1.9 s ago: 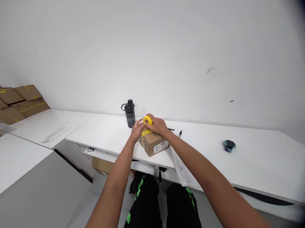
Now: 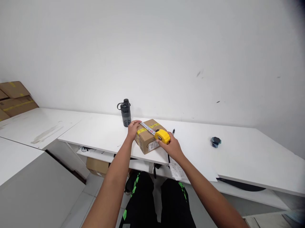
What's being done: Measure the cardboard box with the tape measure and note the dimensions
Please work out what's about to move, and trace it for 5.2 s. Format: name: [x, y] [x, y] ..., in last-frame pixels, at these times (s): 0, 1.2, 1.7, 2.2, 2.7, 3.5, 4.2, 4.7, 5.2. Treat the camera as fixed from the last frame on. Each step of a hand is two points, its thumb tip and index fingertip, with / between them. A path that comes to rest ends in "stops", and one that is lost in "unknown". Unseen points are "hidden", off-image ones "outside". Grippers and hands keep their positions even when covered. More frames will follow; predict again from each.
small cardboard box with yellow tape: [150, 136] [135, 142] [134, 145] [135, 145] [136, 144] [136, 141] [137, 141] stops
yellow tape measure: [163, 136] [161, 131] [153, 132] [157, 136] [157, 135] [156, 134] [155, 134] stops
black pen: [173, 132] [173, 132] [173, 132] [173, 132] [173, 132] [173, 132] [185, 138] [187, 134] [186, 134]
left hand: [139, 125]/[140, 122] [120, 137]/[120, 139] [126, 139]/[120, 131] [126, 138]/[123, 132] [126, 138]/[124, 132] [127, 135]/[124, 129] stops
right hand: [158, 140]/[161, 135] [156, 136]/[157, 133] [149, 138]/[150, 135] [153, 142]/[152, 137] [153, 142]/[152, 135] [179, 135]/[175, 130] [177, 132]/[177, 134] [176, 135]/[179, 140] [176, 136]/[178, 140]

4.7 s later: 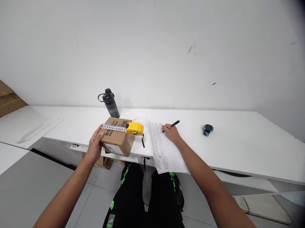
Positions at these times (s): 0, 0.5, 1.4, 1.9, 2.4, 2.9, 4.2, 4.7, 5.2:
small cardboard box with yellow tape: [117, 136] [119, 137] [118, 137] [118, 137] [119, 137] [118, 139] [130, 138] [130, 132] hidden
yellow tape measure: [135, 129] [136, 130] [135, 130] [136, 131] [136, 131] [138, 131] [147, 132] [135, 148] [138, 119]
black pen: [172, 125] [172, 125] [171, 126] [172, 125] [172, 125] hidden [151, 138] stops
left hand: [104, 132]/[101, 125] [104, 131]/[102, 125] [104, 131]/[102, 124] [104, 131]/[102, 124] [104, 131]/[102, 125] [103, 133]/[103, 127] [117, 132]/[115, 125] [121, 132]/[118, 126] unknown

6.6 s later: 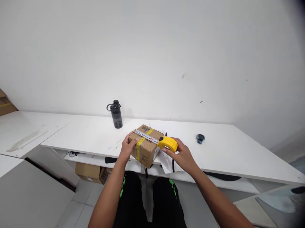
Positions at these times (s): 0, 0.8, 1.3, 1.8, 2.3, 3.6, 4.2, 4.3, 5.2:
small cardboard box with yellow tape: [146, 146] [144, 149] [134, 147] [131, 152] [132, 150] [133, 147] [133, 151] [132, 151] [130, 125]
yellow tape measure: [168, 144] [138, 123] [130, 132] [114, 138] [124, 136] [148, 142] [121, 136] [114, 135] [162, 147]
left hand: [137, 138]/[134, 131] [128, 148]/[126, 142] [113, 147]/[117, 147] [114, 146]/[110, 141] [113, 144]/[113, 138] [112, 142]/[115, 137] [112, 142]/[114, 137] [112, 142]/[113, 136] [149, 140]/[145, 133]
right hand: [163, 149]/[166, 140] [134, 127]/[139, 124] [126, 136]/[128, 130] [112, 143]/[115, 138] [123, 142]/[127, 137] [147, 148]/[146, 138] [120, 141]/[120, 132] [114, 140]/[114, 132] [165, 145]/[159, 143]

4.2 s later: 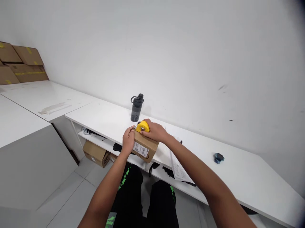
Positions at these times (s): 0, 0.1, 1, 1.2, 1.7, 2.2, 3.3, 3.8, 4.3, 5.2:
small cardboard box with yellow tape: [145, 145] [145, 145] [149, 120] stops
yellow tape measure: [143, 127] [137, 125] [183, 151] [178, 138] [176, 132] stops
black pen: [181, 142] [181, 142] [181, 142] [181, 142] [193, 142] [197, 144] stops
sheet of paper with handwriting: [182, 164] [182, 164] [182, 164] [189, 157] stops
left hand: [133, 131]/[135, 126] [132, 130]/[134, 126] [171, 140]/[166, 131] [178, 135]/[176, 135] [177, 131]/[171, 126] [178, 131]/[173, 127] [178, 130]/[177, 125] [178, 131]/[176, 126] [178, 131]/[173, 127] [178, 132]/[176, 127]
right hand: [142, 132]/[142, 124] [136, 129]/[136, 121] [188, 149]/[179, 146] [190, 142]/[183, 139] [189, 140]/[187, 139] [188, 138]/[184, 143] [186, 140]/[184, 146] stops

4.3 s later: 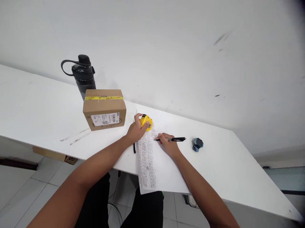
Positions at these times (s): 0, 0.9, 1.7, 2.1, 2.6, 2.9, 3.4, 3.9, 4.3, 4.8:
black pen: [171, 139] [171, 139] [171, 140] [171, 140] [171, 140] [171, 140] [167, 135] [157, 132] [158, 131] [164, 127]
right hand: [159, 133]/[156, 140] [160, 133]/[157, 140] [159, 133]/[157, 141] [159, 133]/[156, 140] [158, 133]/[156, 140] [161, 132]/[157, 138] [164, 131]/[166, 127] [163, 133]/[163, 129] [163, 132]/[163, 128] [168, 130]/[170, 127]

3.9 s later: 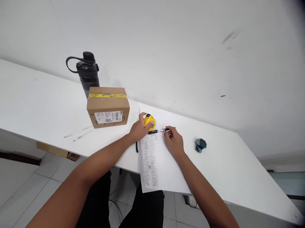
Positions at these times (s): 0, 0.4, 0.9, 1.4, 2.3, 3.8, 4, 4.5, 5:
black pen: [160, 131] [160, 130] [166, 126] [166, 128] [162, 125] [175, 126] stops
left hand: [151, 122]/[146, 115] [152, 122]/[146, 114] [151, 121]/[145, 113] [152, 123]/[146, 112] [143, 117]/[140, 109] [149, 124]/[153, 113] [149, 124]/[154, 114] [151, 125]/[155, 116] [152, 126]/[156, 118]
right hand: [165, 132]/[165, 128] [166, 132]/[166, 128] [171, 130]/[172, 126] [166, 131]/[166, 131] [166, 131]/[166, 131] [160, 114]/[154, 113] [160, 115]/[154, 115] [158, 113]/[156, 114] [162, 113]/[156, 118]

